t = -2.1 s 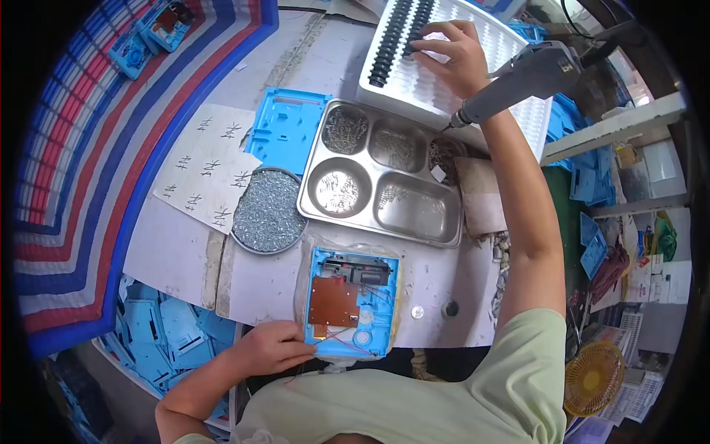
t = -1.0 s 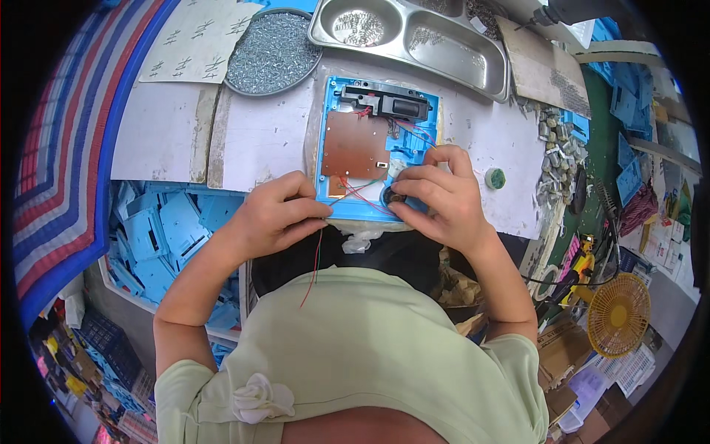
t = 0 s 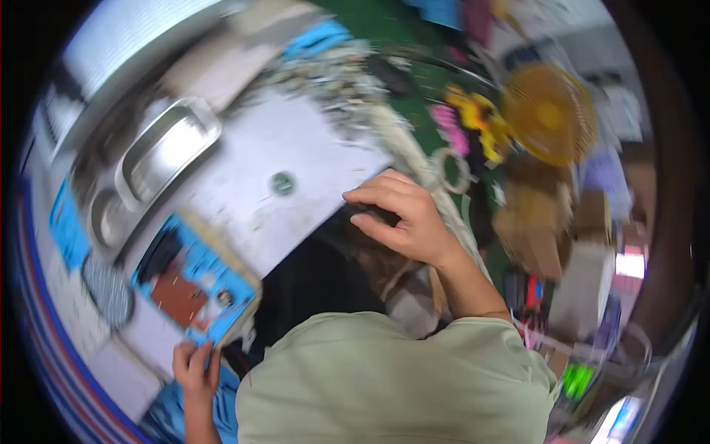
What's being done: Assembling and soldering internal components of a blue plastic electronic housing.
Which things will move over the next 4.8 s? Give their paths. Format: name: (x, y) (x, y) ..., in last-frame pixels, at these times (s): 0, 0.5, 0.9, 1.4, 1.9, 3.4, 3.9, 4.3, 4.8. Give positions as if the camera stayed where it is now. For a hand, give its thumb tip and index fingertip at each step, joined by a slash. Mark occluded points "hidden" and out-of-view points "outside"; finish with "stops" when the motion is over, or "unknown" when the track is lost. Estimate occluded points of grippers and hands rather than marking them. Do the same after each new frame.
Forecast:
handful of white plastic parts: hidden hidden hidden (555, 210) (599, 227) (269, 134) stops
white plastic latch with stem: hidden hidden hidden hidden hidden (307, 285) (293, 268) (306, 244) (238, 285)
left hand: (213, 350)/(207, 343) (202, 342)/(194, 334) (201, 342)/(193, 334) (202, 338)/(193, 334) (215, 339)/(205, 336) (229, 352)/(214, 339) (153, 191)/(152, 187) (164, 142)/(159, 143) (228, 316)/(217, 306)
right hand: (358, 222)/(352, 200) (543, 216)/(555, 203) (531, 228)/(543, 205) (537, 220)/(548, 205) (602, 219)/(608, 211) (316, 282)/(306, 278) (303, 266)/(294, 260) (308, 259)/(296, 246) (250, 300)/(223, 274)

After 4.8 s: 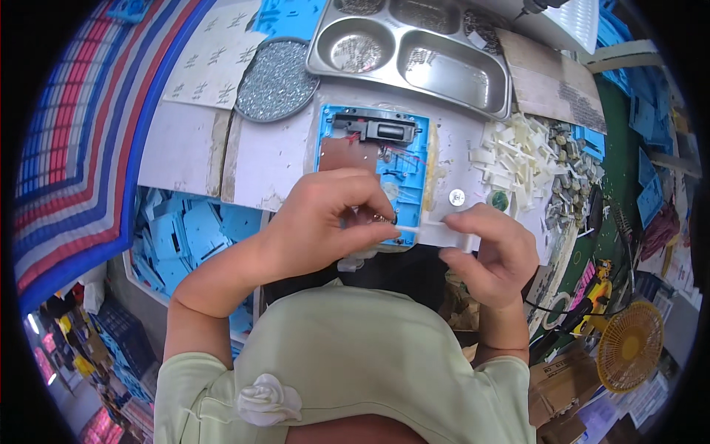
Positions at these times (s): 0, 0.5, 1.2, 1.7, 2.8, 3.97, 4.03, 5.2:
white plastic latch with stem: (439, 234) (408, 245) (481, 247) (417, 201) (401, 193) stops
small silver-grey button part: hidden hidden hidden hidden (555, 191) (533, 206) (547, 192) (506, 204)
left hand: (377, 234)/(382, 219) (377, 248)/(376, 233) (390, 215)/(394, 206) (367, 176)/(365, 173) (361, 178)/(359, 174) (529, 197)/(537, 181) (548, 161)/(547, 144) (498, 154)/(499, 147)
right hand: (430, 252)/(450, 217) (415, 263)/(416, 242) (494, 252)/(473, 234) (429, 214)/(434, 195) (538, 178)/(540, 159) (536, 209)/(540, 178) (541, 205)/(547, 177) (506, 217)/(510, 192)

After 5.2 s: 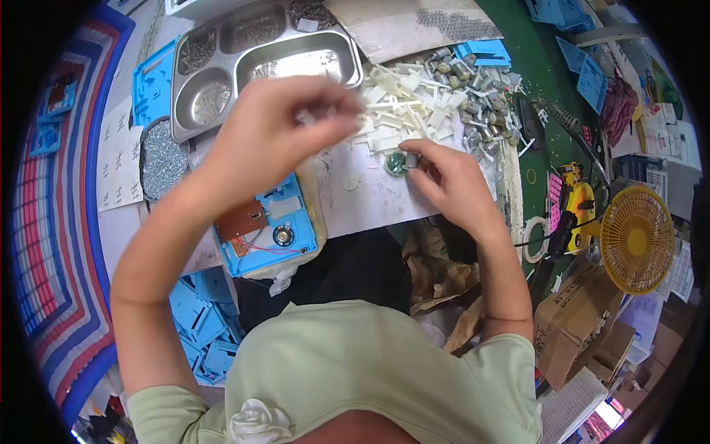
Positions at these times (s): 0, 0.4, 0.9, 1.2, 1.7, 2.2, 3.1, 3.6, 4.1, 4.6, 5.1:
small silver-grey button part: (412, 161) (411, 159) (306, 221) (308, 222) (299, 241) (292, 246) (304, 178) (289, 174) hidden hidden hidden
left hand: (346, 123)/(350, 115) (289, 240)/(288, 224) (295, 248)/(280, 228) (296, 246)/(281, 228) (276, 253)/(265, 249) (274, 256)/(262, 251) (234, 212)/(232, 202) (248, 226)/(236, 221) (245, 225)/(229, 220) (252, 229)/(238, 221) (268, 209)/(262, 201)
right hand: (418, 174)/(409, 147) (417, 167)/(399, 141) (311, 240)/(290, 203) (315, 240)/(294, 203) (298, 253)/(278, 218) (296, 264)/(283, 244) (310, 187)/(305, 163) (297, 181)/(290, 161) (263, 186)/(249, 181) (260, 181)/(254, 173) (234, 170)/(214, 153)

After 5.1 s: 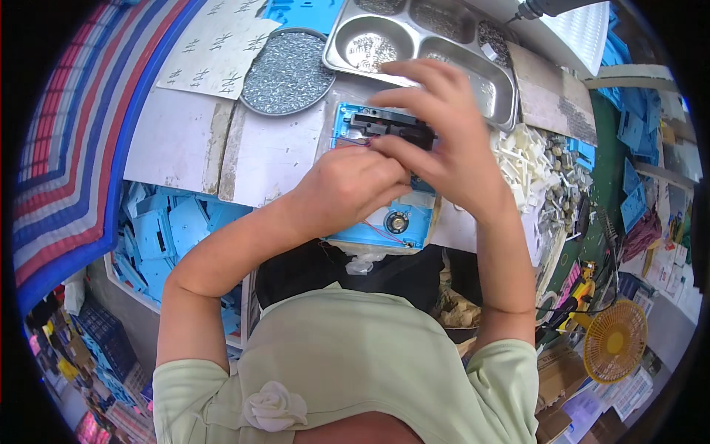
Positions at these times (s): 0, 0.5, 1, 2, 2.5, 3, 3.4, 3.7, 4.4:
black soldering iron: (617, 235) (617, 235) (620, 248) (480, 163) (512, 231) (491, 242) (486, 241) (487, 241) (479, 245)
left hand: (398, 191)/(401, 182) (413, 178)/(414, 169) (411, 176)/(414, 167) (409, 170)/(407, 167) (408, 184)/(415, 175) stops
right hand: (398, 138)/(393, 111) (601, 255)/(594, 249) (615, 251)/(606, 254) (437, 171)/(467, 124) (482, 235)/(499, 217) (464, 242)/(477, 226) (460, 242)/(475, 225) (461, 244)/(475, 227) (455, 245)/(470, 233)

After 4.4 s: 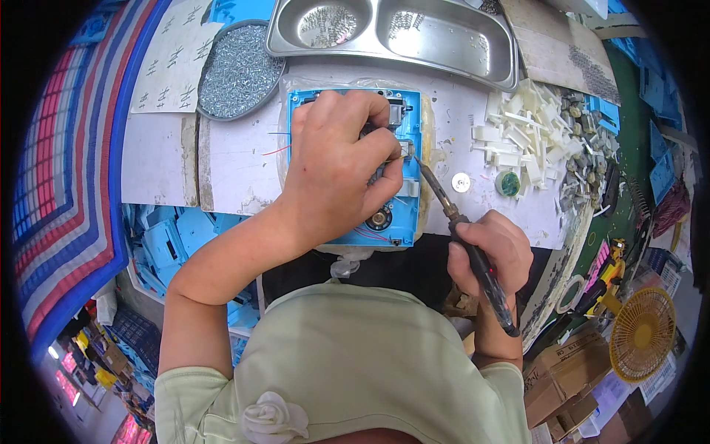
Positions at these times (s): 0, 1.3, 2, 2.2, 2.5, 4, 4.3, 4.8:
black soldering iron: (469, 244) (471, 248) (479, 246) (477, 239) (475, 232) (488, 232) (495, 231) (434, 125)
right hand: (450, 236)/(464, 223) (452, 238)/(463, 226) (460, 238)/(475, 224) (458, 232)/(470, 218) (454, 226)/(468, 211) (467, 226)/(486, 208) (475, 224)/(498, 206) (394, 146)/(424, 74)

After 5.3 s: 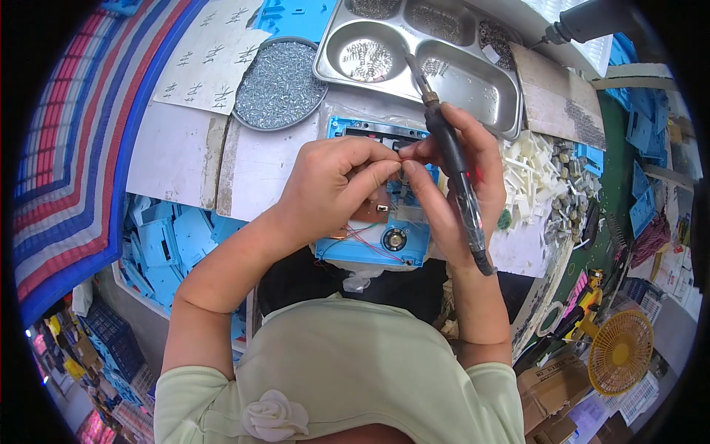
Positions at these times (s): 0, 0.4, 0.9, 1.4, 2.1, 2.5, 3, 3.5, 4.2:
black soldering iron: (450, 158) (453, 176) (468, 238) (450, 239) (446, 238) (456, 241) (458, 238) (449, 233) (453, 237)
left hand: (392, 168)/(393, 167) (383, 168)/(378, 163) (382, 172)/(377, 166) (378, 170)/(374, 166) stops
right hand: (412, 162)/(442, 106) (418, 172)/(448, 129) (448, 239)/(472, 223) (431, 239)/(445, 221) (430, 234)/(438, 222) (437, 241)/(450, 227) (439, 237)/(452, 218) (430, 230)/(442, 209) (435, 235)/(448, 216)

